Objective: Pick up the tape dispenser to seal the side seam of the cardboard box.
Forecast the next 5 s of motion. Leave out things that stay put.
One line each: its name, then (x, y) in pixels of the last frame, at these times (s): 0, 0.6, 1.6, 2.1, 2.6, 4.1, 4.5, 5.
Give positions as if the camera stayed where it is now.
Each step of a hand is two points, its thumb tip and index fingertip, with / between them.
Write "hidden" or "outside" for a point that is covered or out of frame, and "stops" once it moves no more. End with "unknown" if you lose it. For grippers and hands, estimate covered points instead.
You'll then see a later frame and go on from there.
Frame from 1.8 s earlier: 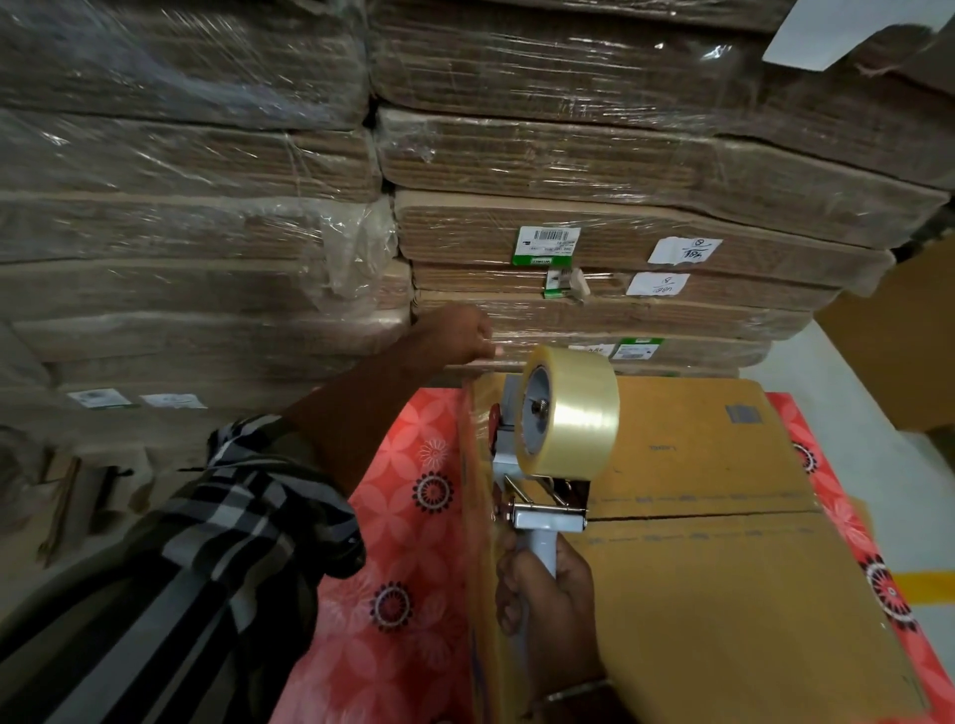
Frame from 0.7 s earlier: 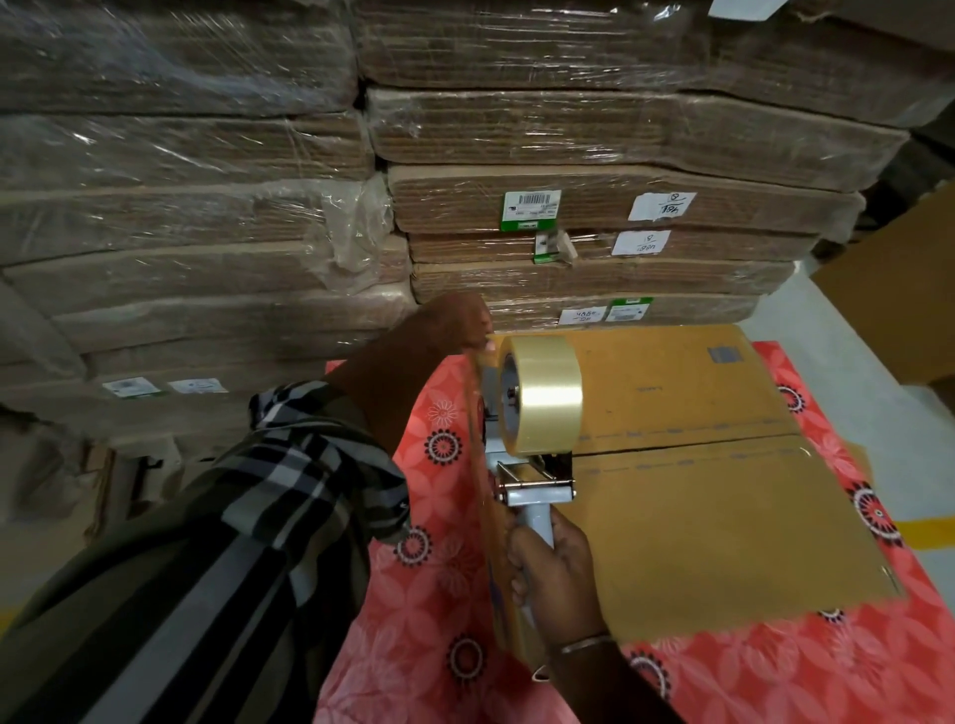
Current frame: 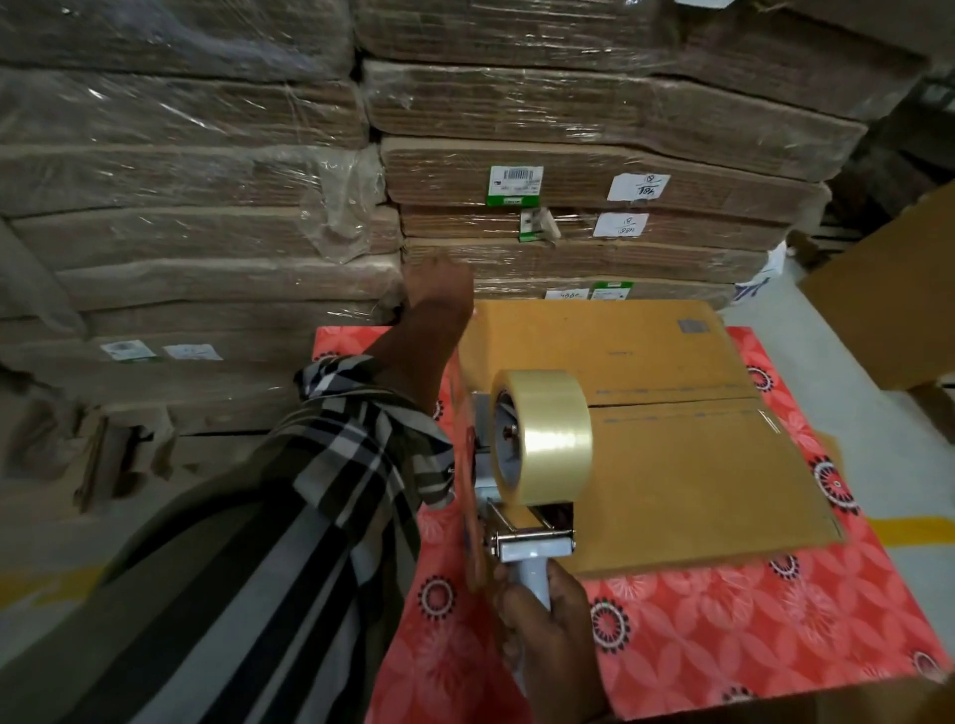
tape dispenser with clear tape roll: (533, 478) (535, 540) (597, 700) outside outside outside outside outside
left hand: (472, 316)/(455, 278) (508, 398)/(476, 372) (489, 417)/(478, 374) (488, 415)/(485, 362) (489, 419)/(485, 362) (534, 547)/(559, 458) (532, 543)/(558, 454) (536, 545)/(551, 480)
right hand: (492, 591)/(488, 589) (503, 648)/(495, 648) outside outside outside outside outside outside

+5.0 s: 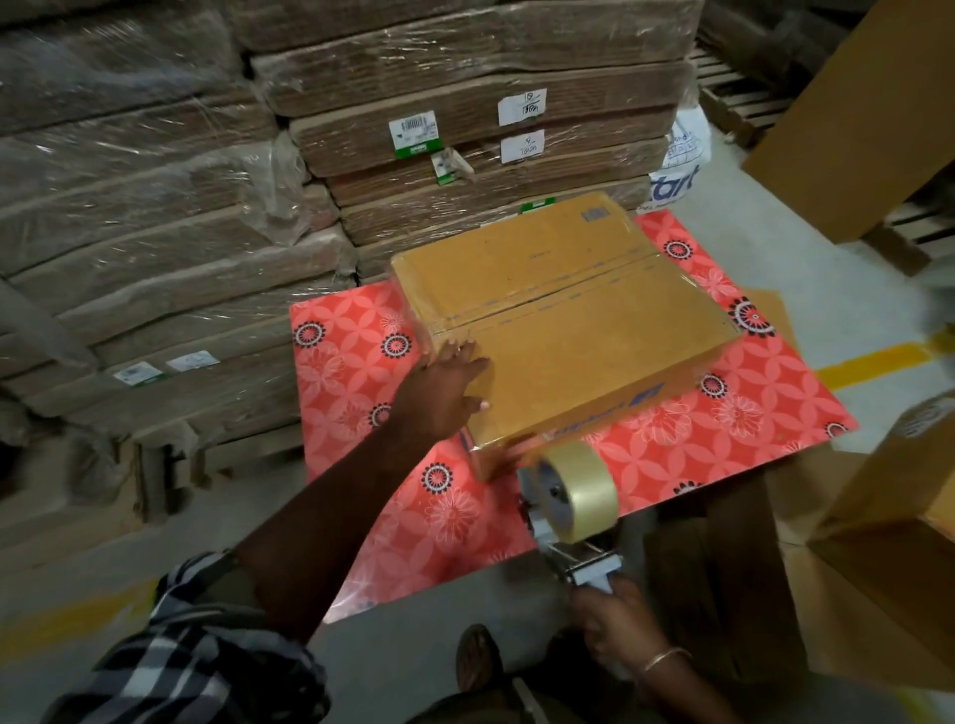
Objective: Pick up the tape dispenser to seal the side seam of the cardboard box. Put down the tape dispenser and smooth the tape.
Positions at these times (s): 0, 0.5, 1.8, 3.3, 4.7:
tape dispenser with clear tape roll: (571, 522) (654, 474) (773, 318) (743, 339) (743, 339)
left hand: (486, 402)/(488, 354) (490, 447)/(485, 393) (620, 399)/(626, 350) (459, 434)/(432, 387) (422, 315)/(401, 309)
right hand: (565, 598)/(580, 602) (622, 554)/(628, 558) (779, 362)/(796, 365) (513, 399)/(487, 358) (444, 360)/(430, 328)

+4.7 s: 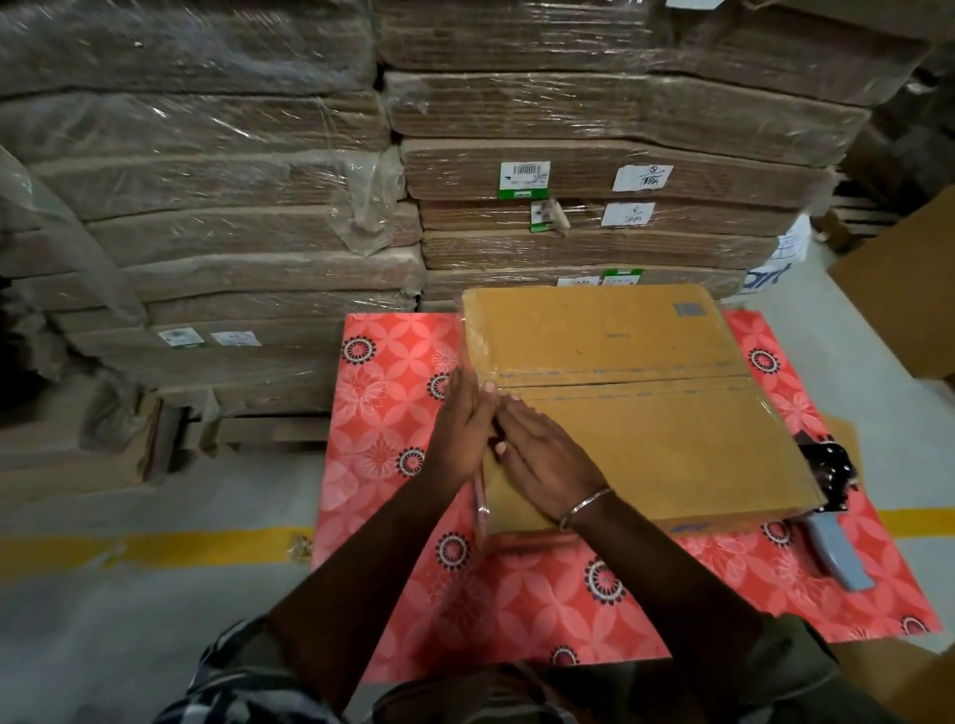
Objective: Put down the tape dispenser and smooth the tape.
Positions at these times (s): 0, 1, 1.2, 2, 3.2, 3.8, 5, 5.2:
left hand: (491, 384)/(466, 364) (493, 302)/(463, 296) (492, 294)/(463, 291) (490, 335)/(466, 332) (485, 546)/(482, 526) (505, 535)/(479, 547) (491, 427)/(479, 399) (506, 462)/(488, 424)
right hand: (502, 441)/(495, 399) (496, 412)/(495, 374) (496, 410)/(495, 374) (525, 414)/(514, 382) (527, 490)/(504, 464) (513, 521)/(508, 514) (551, 424)/(523, 398) (686, 442)/(665, 417)

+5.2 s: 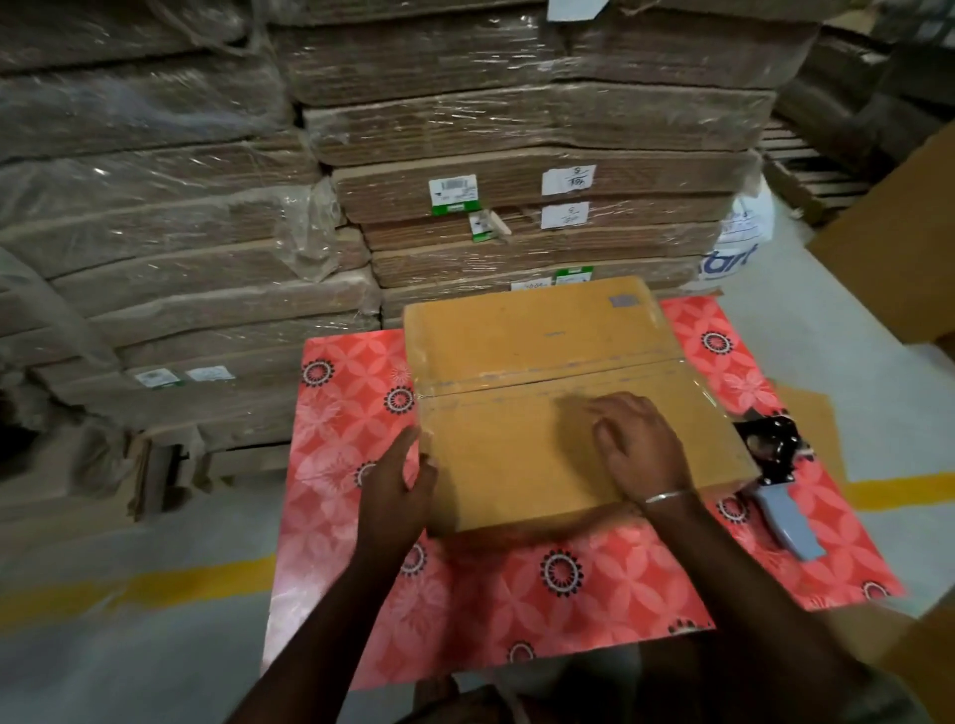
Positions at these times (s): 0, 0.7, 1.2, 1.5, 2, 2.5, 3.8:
brown cardboard box: (560, 396) (528, 405) (529, 411) (544, 429) (513, 418) (512, 409) (525, 416)
left hand: (433, 465)/(420, 430) (424, 529)/(408, 505) (418, 540)/(400, 508) (434, 574)/(423, 570) (388, 510)/(392, 515) (386, 466)/(357, 465) (419, 527)/(389, 523)
right hand: (605, 429)/(586, 406) (708, 491)/(708, 493) (707, 499)/(710, 502) (668, 516)/(689, 505) (604, 476)/(646, 402) (630, 428)/(642, 398) (657, 467)/(671, 443)

